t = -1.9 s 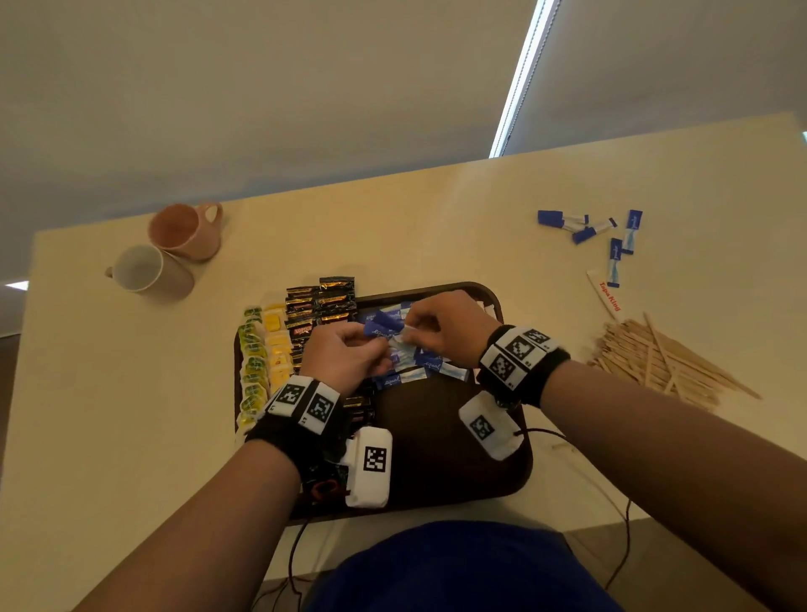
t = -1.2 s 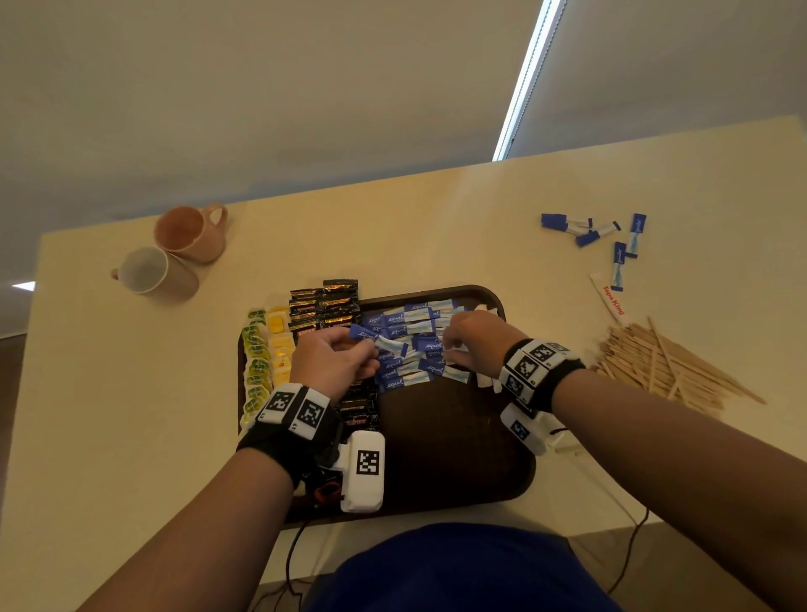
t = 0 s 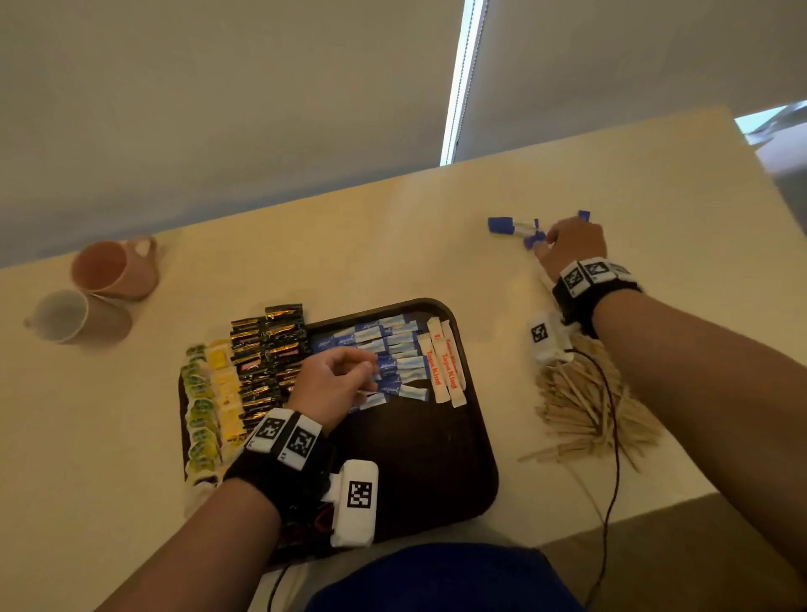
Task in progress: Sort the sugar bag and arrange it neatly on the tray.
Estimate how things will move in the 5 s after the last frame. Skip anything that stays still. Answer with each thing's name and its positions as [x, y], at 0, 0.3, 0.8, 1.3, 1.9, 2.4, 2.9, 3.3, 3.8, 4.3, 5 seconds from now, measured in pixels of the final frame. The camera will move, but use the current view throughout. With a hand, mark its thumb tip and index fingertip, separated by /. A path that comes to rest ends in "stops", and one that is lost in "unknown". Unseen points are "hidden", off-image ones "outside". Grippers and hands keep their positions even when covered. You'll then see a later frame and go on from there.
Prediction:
blue sugar sachet: [570, 271] [576, 271] [516, 260] [376, 378] hidden hidden hidden hidden hidden hidden hidden
blue sugar sachet: [583, 220] [583, 220] [480, 213] [313, 365] [323, 383] [351, 370] hidden hidden hidden hidden hidden
blue sugar sachet: [538, 237] [538, 237] [538, 237] [538, 237] [538, 237] [538, 237] [528, 240] [506, 229] [424, 274] [364, 389] [391, 371]
blue sugar sachet: [512, 225] [512, 225] [512, 225] [512, 225] [512, 225] [512, 225] [509, 225] [491, 228] [407, 272] [315, 403] [286, 409]
blue sugar sachet: [512, 230] [512, 230] [512, 230] [512, 230] [512, 230] [512, 230] [509, 230] [490, 234] [410, 276] [328, 403] [296, 409]
left hand: [366, 364]/[375, 359] [375, 351]/[384, 346] [382, 320]/[387, 313] [323, 369]/[323, 366] [340, 383]/[332, 373] [317, 390]/[321, 384] [349, 356]/[356, 351] [364, 339]/[370, 333] [373, 341]/[369, 311] [325, 393]/[319, 383] [298, 396]/[290, 394]
right hand: [534, 242]/[552, 244] [565, 256]/[592, 250] [488, 248]/[495, 244] [376, 374]/[380, 358] [337, 381]/[338, 376] [356, 371]/[358, 364] [533, 246]/[526, 223] [511, 232]/[507, 230] [419, 283]/[421, 282] [355, 394]/[349, 379] [402, 364]/[405, 364]

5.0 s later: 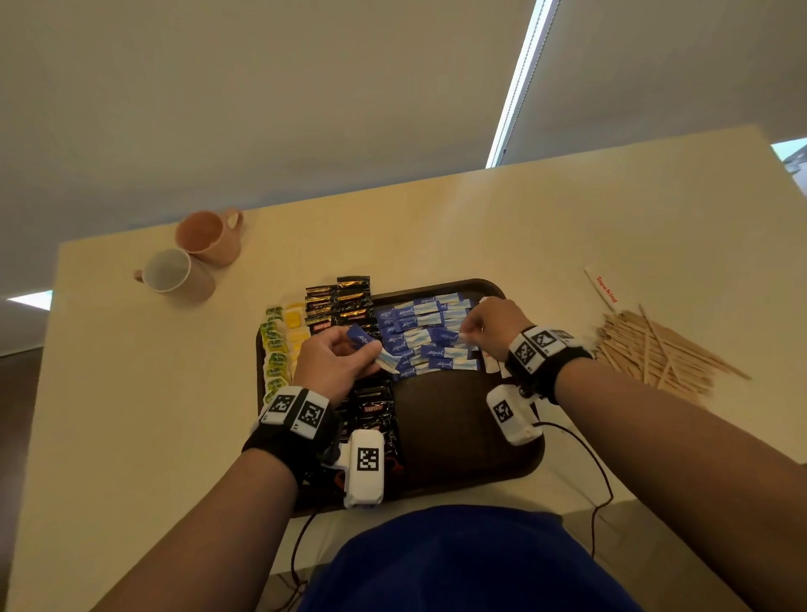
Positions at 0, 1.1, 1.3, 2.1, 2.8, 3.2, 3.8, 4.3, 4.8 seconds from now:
blue sugar sachet: [373, 348] [390, 349] [377, 349] [409, 340] [411, 349] hidden hidden hidden hidden
blue sugar sachet: [375, 356] [390, 353] [377, 352] [395, 344] [367, 343] [412, 345] [427, 352] hidden hidden
left hand: [376, 345]/[370, 342] [388, 347]/[381, 336] [376, 353]/[370, 340] [405, 357]/[400, 342] [371, 346]/[369, 336] [396, 353]/[403, 344] [370, 341]/[372, 337] [367, 341]/[372, 338] [399, 336]/[407, 332]
right hand: [460, 332]/[461, 333] [439, 307]/[438, 313] [425, 324]/[426, 333] [420, 347]/[417, 344] [416, 355]/[416, 358] [417, 337]/[412, 342] [429, 351]/[427, 351] [415, 357]/[414, 355] [540, 285]/[544, 285]

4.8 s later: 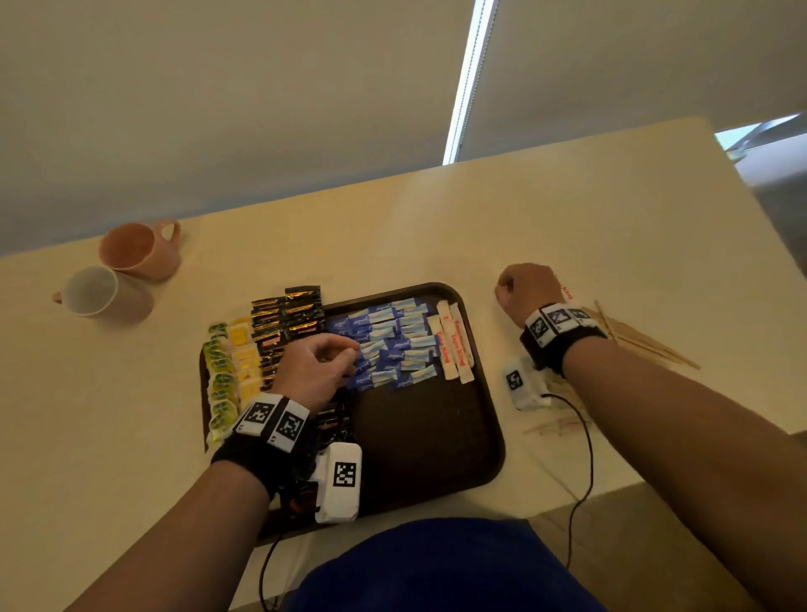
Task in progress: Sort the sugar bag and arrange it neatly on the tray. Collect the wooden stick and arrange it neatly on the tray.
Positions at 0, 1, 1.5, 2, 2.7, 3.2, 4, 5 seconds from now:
white sugar sachet with red lettering: [565, 293] [460, 330] [452, 331] [455, 334] [477, 329] stops
large bundle of wooden sticks: [614, 338] [614, 338] [614, 338] [614, 338] [599, 366] [587, 338] [587, 311] [411, 262]
left hand: [351, 350]/[360, 345] [359, 344]/[369, 339] [353, 353]/[363, 348] [360, 358]/[370, 353] [481, 349]/[490, 349] [504, 348]/[512, 348] [491, 335]/[503, 333] [437, 256]/[440, 239]
right hand: [498, 286]/[502, 286] [450, 327]/[455, 314] [452, 375]/[440, 331] [460, 377]/[446, 330] [591, 401]/[624, 325] [591, 360]/[598, 326] [585, 333]/[595, 313] [422, 300]/[417, 269]

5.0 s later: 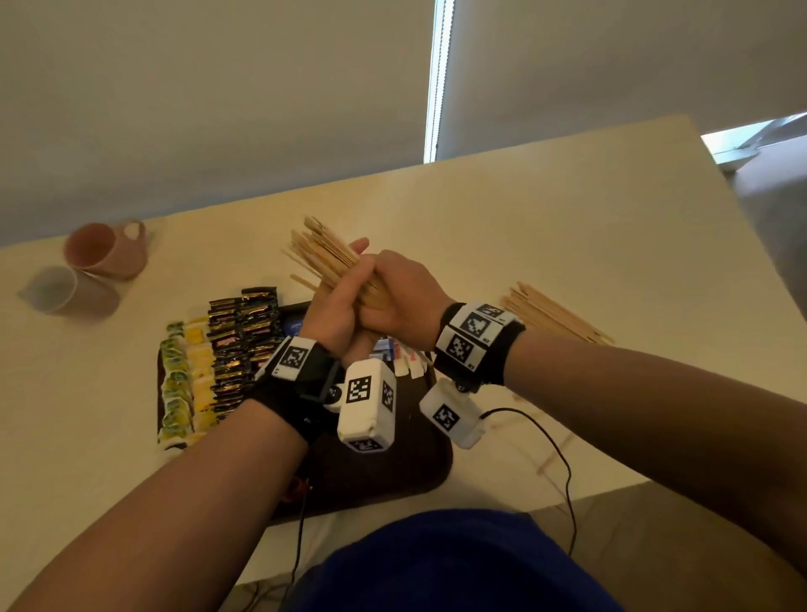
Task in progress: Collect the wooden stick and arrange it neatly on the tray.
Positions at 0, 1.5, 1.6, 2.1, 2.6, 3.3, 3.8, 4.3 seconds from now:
large bundle of wooden sticks: [343, 268] [324, 278] [320, 273] [325, 251] [333, 247] [356, 303] [362, 330] [367, 326]
left hand: [369, 262]/[375, 245] [358, 263]/[362, 272] [352, 260]/[357, 268] [368, 244]/[356, 230] [387, 246]/[373, 234] [388, 310]/[380, 312] [393, 330]/[383, 331] [398, 322]/[388, 322]
right hand: [353, 306]/[352, 275] [339, 312]/[359, 230] [341, 311]/[356, 239] [397, 269]/[357, 292] [391, 264]/[353, 286] [398, 197]/[382, 207] [324, 237]/[323, 246] [332, 246]/[329, 235]

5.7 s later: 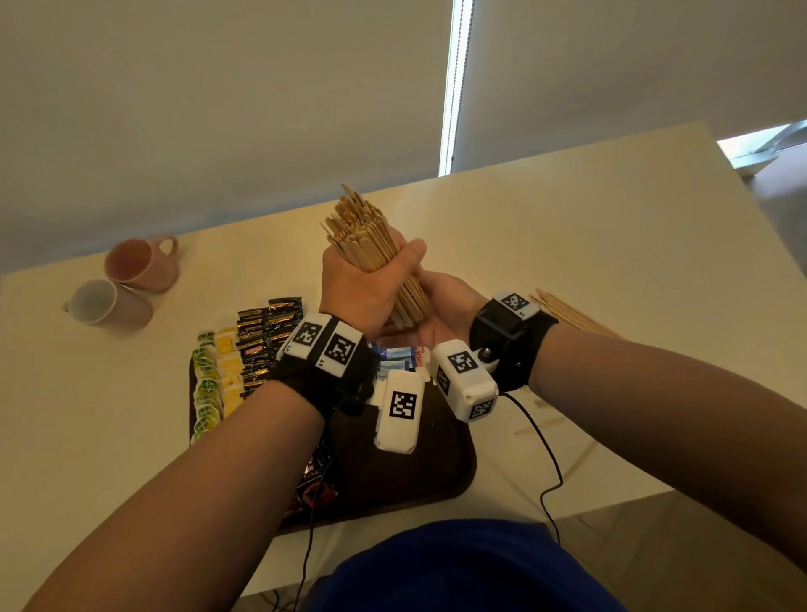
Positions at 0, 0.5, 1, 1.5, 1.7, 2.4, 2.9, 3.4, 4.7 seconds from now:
large bundle of wooden sticks: [377, 259] [383, 257] [379, 260] [392, 304] [393, 312] [391, 340] [393, 344] [411, 349] [406, 349]
small bundle of wooden sticks: [571, 319] [571, 319] [571, 319] [571, 319] [571, 319] [574, 343] [562, 352] [573, 356] [560, 366]
left hand: [419, 239]/[412, 244] [426, 259]/[417, 240] [425, 246]/[411, 256] [425, 291]/[416, 301] [427, 298]/[416, 307] [425, 320]/[417, 328] [425, 325]/[419, 335] [442, 331]/[436, 341] [436, 329]/[430, 341]
right hand: [404, 274]/[371, 307] [396, 262]/[361, 265] [399, 266]/[364, 275] [380, 187]/[364, 196] [368, 221]/[352, 233] [593, 423]/[579, 323] [547, 377]/[555, 321] [582, 439]/[544, 345] [563, 378]/[556, 354]

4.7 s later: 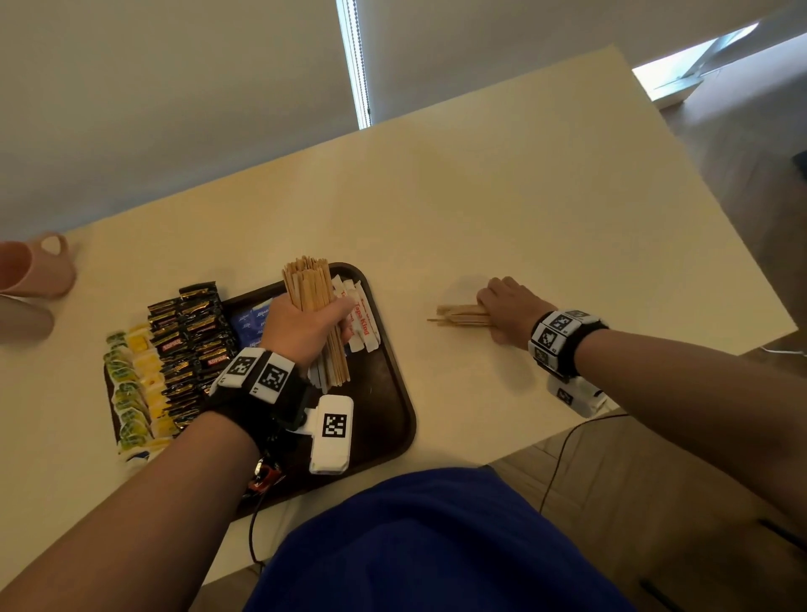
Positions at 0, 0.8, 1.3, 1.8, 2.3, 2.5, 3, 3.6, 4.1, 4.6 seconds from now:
large bundle of wooden sticks: [318, 321] [305, 326] [253, 332] [145, 390] [168, 394] [178, 389] [156, 382] [147, 391] [151, 388] [158, 389]
small bundle of wooden sticks: [479, 315] [481, 317] [389, 311] [240, 393] [279, 396] [263, 396] [307, 435] [301, 452] [304, 455] [300, 465]
left hand: [346, 296]/[343, 309] [335, 298]/[331, 310] [285, 302]/[283, 317] [182, 355]/[178, 367] [206, 368]/[201, 384] [213, 363]/[212, 380] [192, 353]/[194, 371] [185, 359]/[181, 382] [188, 358]/[185, 373] [195, 360]/[190, 377]
right hand: [492, 326]/[484, 304] [492, 316]/[486, 306] [394, 322]/[406, 311] [274, 371]/[278, 379] [299, 376]/[305, 385] [286, 389]/[288, 379] [355, 418]/[353, 400] [354, 437]/[328, 399] [361, 439]/[336, 404] [341, 438]/[320, 414]

